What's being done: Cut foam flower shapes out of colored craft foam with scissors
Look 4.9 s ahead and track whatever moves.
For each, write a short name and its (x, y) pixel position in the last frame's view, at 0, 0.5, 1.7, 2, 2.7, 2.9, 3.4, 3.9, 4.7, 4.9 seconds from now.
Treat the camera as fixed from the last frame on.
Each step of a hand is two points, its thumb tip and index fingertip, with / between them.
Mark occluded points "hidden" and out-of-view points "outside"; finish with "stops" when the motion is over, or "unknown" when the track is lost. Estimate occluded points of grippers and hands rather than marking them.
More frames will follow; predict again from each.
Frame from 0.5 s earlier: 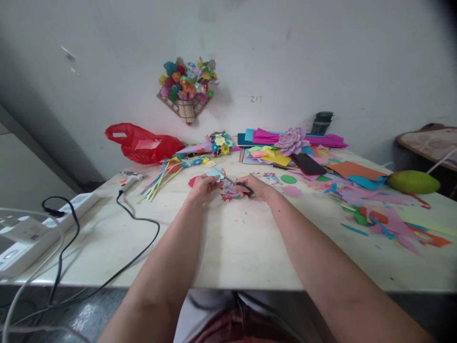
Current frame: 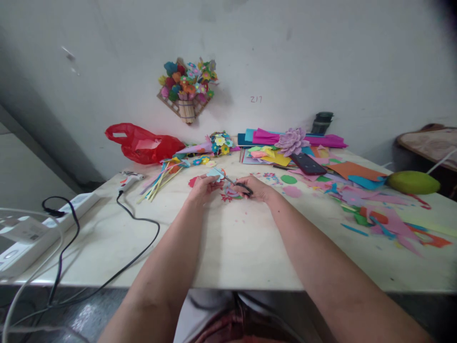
right hand: (230, 190)/(232, 191) (229, 189)/(231, 190) (232, 185)/(236, 191) (232, 185)/(237, 191) (231, 185)/(235, 190) (232, 183)/(234, 189) (229, 185)/(233, 189) (228, 183)/(231, 185) stops

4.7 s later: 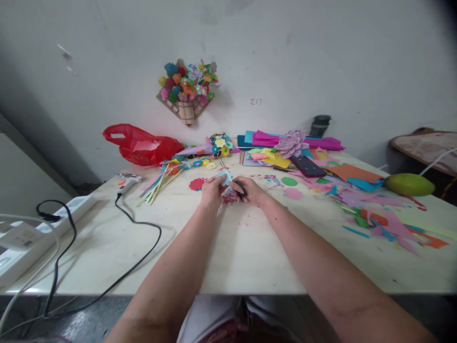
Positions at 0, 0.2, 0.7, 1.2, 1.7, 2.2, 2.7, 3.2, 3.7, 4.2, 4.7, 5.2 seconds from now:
black-handled scissors: (234, 183) (234, 183) (234, 183) (234, 183) (235, 185) (244, 179) (248, 187) (254, 182) stops
light blue foam flower: (224, 177) (224, 177) (223, 178) (222, 179) (221, 180) (224, 179) (243, 171) (268, 167) (270, 170) stops
left hand: (227, 175)/(223, 177) (226, 175)/(221, 178) (224, 176)/(221, 174) (222, 177)/(222, 175) (222, 179)/(222, 175) (225, 180)/(225, 176) (244, 169)/(244, 166) (273, 166)/(269, 166) stops
right hand: (228, 184)/(231, 187) (228, 184)/(230, 186) (226, 186)/(231, 186) (226, 189)/(231, 188) (227, 191)/(231, 189) (240, 187)/(244, 185) (251, 186)/(251, 182) (319, 168)/(310, 156) (326, 174)/(315, 161) (332, 172)/(325, 159) (330, 174)/(322, 161) (331, 175)/(321, 161)

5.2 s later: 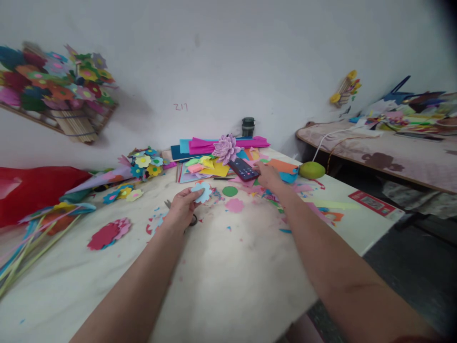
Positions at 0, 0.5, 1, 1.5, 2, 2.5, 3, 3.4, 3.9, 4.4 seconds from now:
black-handled scissors: (183, 213) (183, 213) (183, 213) (183, 213) (183, 213) (170, 224) (184, 197) (185, 186) (187, 185) (189, 182)
light blue foam flower: (202, 192) (197, 193) (191, 194) (182, 187) (177, 187) (168, 185) (164, 185) (170, 188) (173, 192) (184, 198)
left hand: (205, 190)/(201, 191) (200, 191)/(197, 192) (195, 192)/(192, 193) (183, 188)/(182, 187) (178, 185)/(174, 190) (170, 183)/(168, 187) (167, 182)/(163, 188) (171, 186)/(169, 188) (175, 189)/(173, 190) (187, 198)/(185, 198)
right hand: (263, 177)/(253, 165) (217, 175)/(217, 180) (185, 186)/(191, 187) (179, 180)/(185, 184) (191, 179)/(191, 185) (179, 225)/(177, 218) (191, 200)/(188, 191) (185, 192)/(186, 187) (185, 192)/(189, 189) (185, 190)/(190, 179)

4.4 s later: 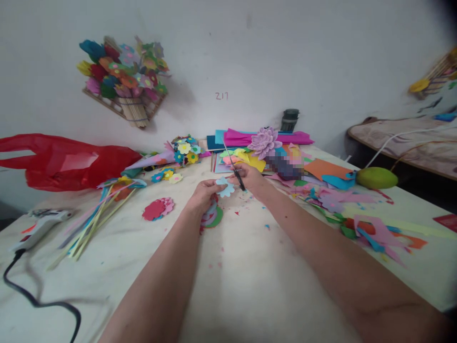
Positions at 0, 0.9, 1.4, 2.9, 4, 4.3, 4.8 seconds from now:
black-handled scissors: (236, 172) (238, 172) (229, 182) stops
light blue foam flower: (225, 188) (216, 181) (210, 177) stops
left hand: (229, 187)/(225, 187) (220, 179)/(216, 180) (211, 174)/(208, 175) stops
right hand: (226, 179)/(230, 170) (228, 176)/(234, 171) (221, 182)/(225, 188) (222, 184)/(223, 190) (222, 187)/(225, 192) (223, 187)/(225, 192) (224, 189)/(230, 194)

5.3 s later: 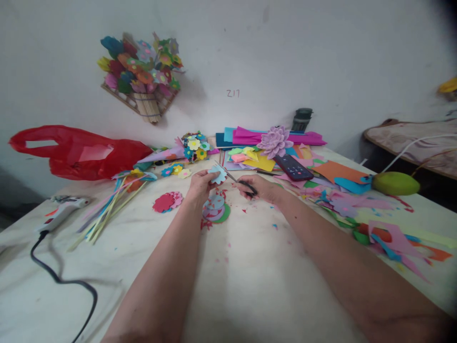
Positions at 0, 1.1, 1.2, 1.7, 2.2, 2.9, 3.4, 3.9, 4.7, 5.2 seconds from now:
left hand: (220, 173)/(219, 172) (222, 175)/(221, 176) (222, 175)/(221, 176) (222, 175)/(217, 173) (221, 176)/(213, 161) stops

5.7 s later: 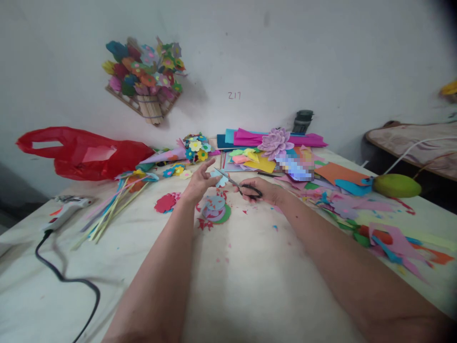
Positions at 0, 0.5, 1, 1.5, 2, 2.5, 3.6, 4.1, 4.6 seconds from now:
left hand: (223, 177)/(215, 160) (224, 175)/(214, 160) (229, 173)/(225, 172) (229, 171)/(226, 173) (227, 170)/(223, 172) (227, 171)/(225, 173) (225, 172)/(224, 173) (224, 172)/(222, 174) (221, 171)/(217, 174)
right hand: (241, 192)/(243, 195) (240, 189)/(238, 192) (239, 189)/(237, 189) (237, 183)/(237, 187) (234, 179)/(234, 186) (230, 177)/(233, 186) (226, 184)/(230, 187) (226, 186)/(230, 187) (231, 183)/(232, 188)

